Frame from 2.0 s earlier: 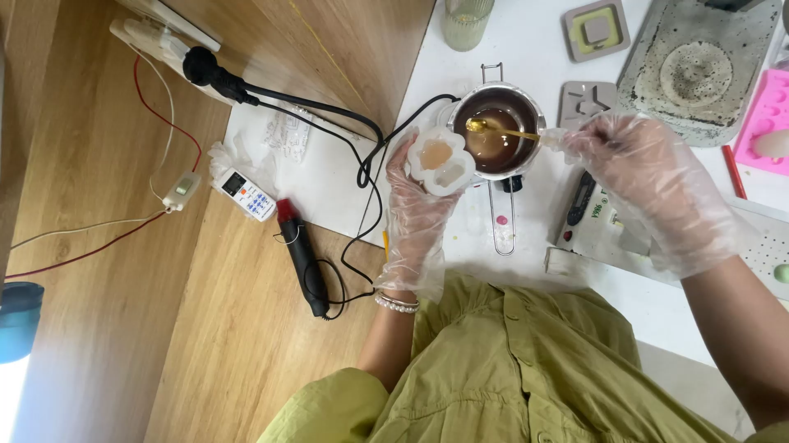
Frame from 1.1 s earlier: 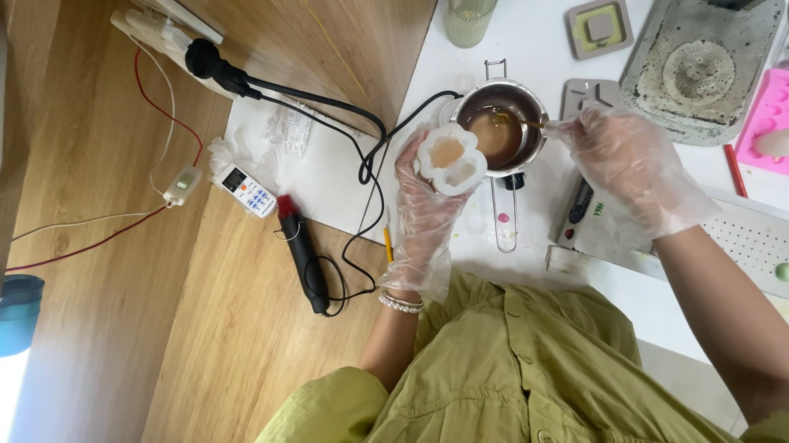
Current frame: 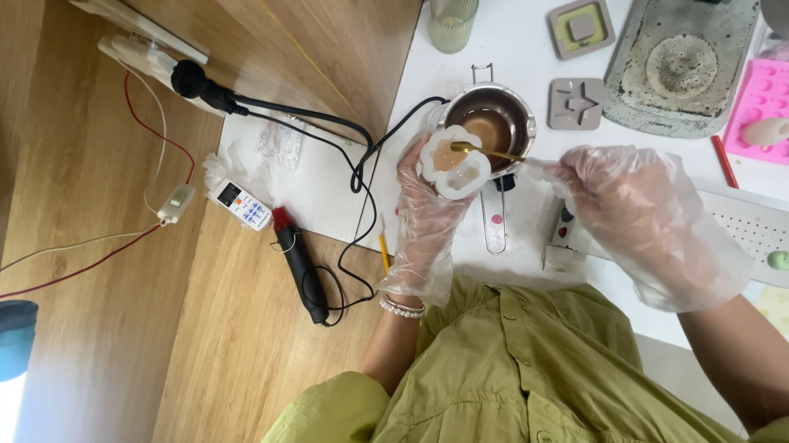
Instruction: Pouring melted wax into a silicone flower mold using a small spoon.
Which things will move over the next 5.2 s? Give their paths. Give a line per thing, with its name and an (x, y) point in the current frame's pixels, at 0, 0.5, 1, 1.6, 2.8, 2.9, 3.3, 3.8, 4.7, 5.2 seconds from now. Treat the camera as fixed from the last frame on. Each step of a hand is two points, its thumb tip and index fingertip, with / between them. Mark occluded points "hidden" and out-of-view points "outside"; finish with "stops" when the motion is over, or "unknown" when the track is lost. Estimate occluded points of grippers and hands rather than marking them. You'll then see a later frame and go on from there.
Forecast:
white silicone flower mold: (454, 162) (564, 176) (691, 195) (676, 189) (649, 176) (652, 178) (574, 200) (438, 198) (482, 189) (467, 195)
small gold spoon: (496, 154) (646, 174) (785, 203) (774, 206) outside outside (699, 119) (528, 143) hidden hidden
left hand: (487, 186)/(426, 139) (588, 205)/(542, 137) (692, 232)/(687, 159) (669, 233)/(678, 153) (637, 224)/(658, 136) (637, 226)/(659, 135) (589, 245)/(565, 142) (481, 218)/(427, 155) (503, 217)/(447, 140) (488, 220)/(427, 148)
right hand: (549, 170)/(548, 185) (723, 214)/(715, 212) outside outside outside outside (745, 174)/(751, 170) (562, 144)/(564, 150) (536, 161)/(539, 156) (497, 149)/(499, 145)

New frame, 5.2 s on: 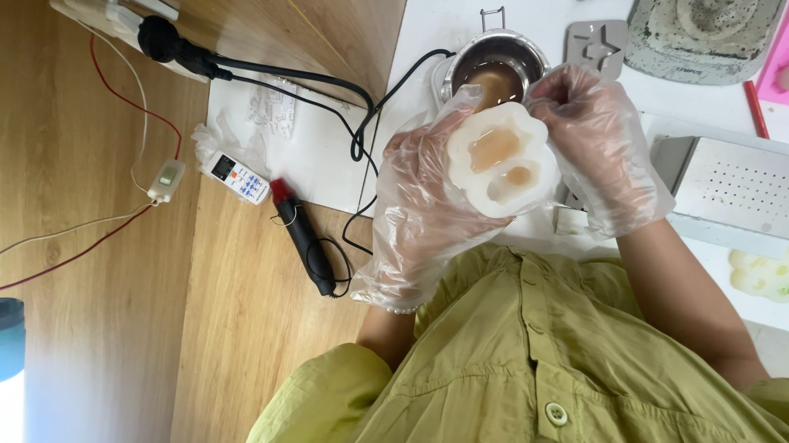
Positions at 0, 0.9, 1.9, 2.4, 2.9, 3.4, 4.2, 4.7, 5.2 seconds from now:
white silicone flower mold: (503, 160) (475, 157) (509, 162) (503, 160) (489, 156) (490, 145) (442, 132) (440, 103) (478, 63)
small gold spoon: hidden hidden (539, 90) (542, 92) (540, 96) (544, 97) (527, 98) (545, 65) (532, 38)
left hand: (525, 189)/(459, 106) (523, 190)/(438, 101) (523, 187)/(468, 113) (524, 200)/(461, 110) (524, 194)/(467, 98) (522, 174)/(464, 97) (477, 157)/(416, 103) (482, 129)/(409, 72) (513, 100)/(450, 26)
right hand: (530, 107)/(532, 102) (504, 95)/(501, 84) (564, 84)/(557, 81) (570, 84)/(561, 85) (571, 89)/(564, 92) (577, 93)/(572, 91) (569, 73)/(557, 85) (616, 41)/(606, 50) (604, 31)/(586, 39)

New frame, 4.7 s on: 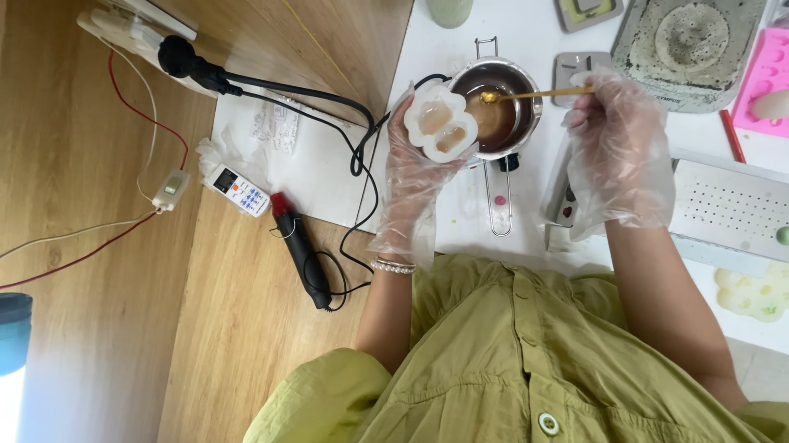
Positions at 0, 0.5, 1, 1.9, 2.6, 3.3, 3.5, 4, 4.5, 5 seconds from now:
white silicone flower mold: (440, 126) (476, 90) (467, 105) (456, 114) (468, 102) (435, 108) (426, 107) (444, 103) (445, 105) (423, 109)
small gold spoon: (538, 94) (528, 70) (560, 87) (517, 121) (521, 83) (523, 108) (508, 115) (519, 62) (546, 67) (507, 115)
left hand: (479, 150)/(411, 96) (509, 124)/(450, 56) (500, 140)/(443, 72) (495, 139)/(433, 83) (503, 134)/(444, 70) (476, 129)/(409, 80) (465, 135)/(401, 81) (483, 129)/(418, 73) (484, 130)/(420, 76) (462, 134)/(397, 86)
right hand: (602, 74)/(593, 81) (592, 66)/(575, 73) (626, 75)/(613, 85) (554, 104)/(543, 110) (584, 74)/(569, 74) (558, 82)/(551, 96) (551, 89)/(544, 96) (600, 28)/(585, 43) (621, 37)/(609, 49) (553, 83)/(539, 94)

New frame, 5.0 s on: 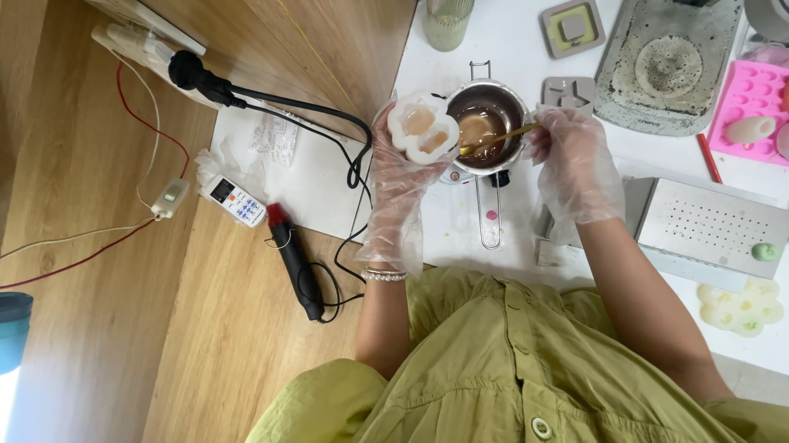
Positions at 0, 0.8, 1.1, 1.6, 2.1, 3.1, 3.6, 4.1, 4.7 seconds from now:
white silicone flower mold: (423, 128) (454, 128) (436, 126) (430, 128) (438, 127) (428, 127) (428, 126) (456, 127) (428, 128)
small gold spoon: (503, 137) (512, 93) (536, 101) (506, 135) (541, 93) (510, 132) (538, 94) (526, 90) (507, 136)
left hand: (460, 153)/(398, 105) (488, 153)/(429, 99) (471, 152)/(409, 100) (464, 155)/(404, 104) (473, 153)/(412, 101) (462, 153)/(403, 103) (463, 148)/(401, 102) (490, 155)/(430, 99) (464, 155)/(404, 105)
right hand: (547, 108)/(533, 117) (573, 69)/(558, 78) (591, 70)/(579, 85) (545, 107)/(538, 115) (624, 61)/(608, 73) (546, 103)/(537, 112) (607, 70)/(599, 75) (600, 73)/(586, 89) (545, 110)/(538, 119)

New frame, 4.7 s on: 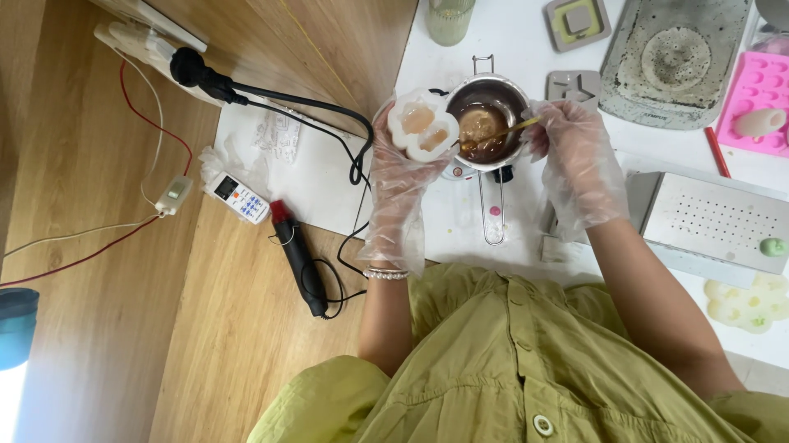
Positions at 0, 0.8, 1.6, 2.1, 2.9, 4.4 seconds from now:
white silicone flower mold: (423, 126) (449, 127) (435, 127) (427, 124) (447, 124) (454, 130)
small gold spoon: (503, 132) (499, 104) (513, 128) (525, 115) (530, 82) (514, 102)
left hand: (459, 151)/(398, 102) (486, 147)/(422, 98) (471, 151)/(408, 102) (460, 151)/(398, 101) (483, 149)/(420, 97) (486, 162)/(431, 104)
right hand: (540, 104)/(534, 113) (559, 93)/(541, 92) (552, 99)/(541, 112) (582, 88)/(565, 96) (613, 53)/(593, 68) (579, 88)/(562, 99)

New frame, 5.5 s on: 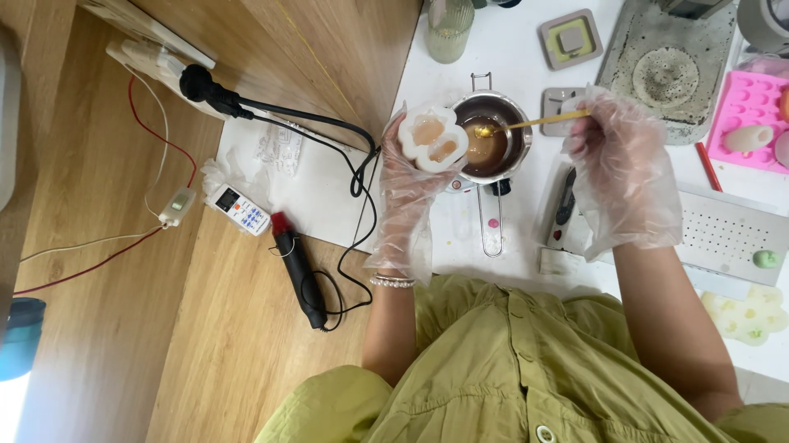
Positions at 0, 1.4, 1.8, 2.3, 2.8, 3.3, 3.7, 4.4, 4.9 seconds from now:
white silicone flower mold: (433, 139) (428, 136) (436, 135) (441, 133) (435, 136) (453, 137) (488, 148) (545, 183) (451, 147)
small gold spoon: (533, 122) (508, 139) (517, 98) (527, 89) (514, 135) (527, 127) (552, 134) (548, 128) (545, 124)
left hand: (468, 162)/(406, 114) (461, 162)/(401, 112) (471, 158)/(409, 111) (474, 157)/(414, 109) (469, 158)/(408, 111) (492, 168)/(422, 107) (531, 190)/(447, 116) (572, 250)/(477, 136) (482, 181)/(441, 110)
right hand: (601, 91)/(584, 104) (559, 118)/(544, 126) (593, 71)/(579, 84) (610, 65)/(584, 89) (556, 115)/(545, 126) (573, 110)/(562, 122) (573, 123)/(562, 134) (567, 153)/(575, 130) (598, 116)/(585, 126)

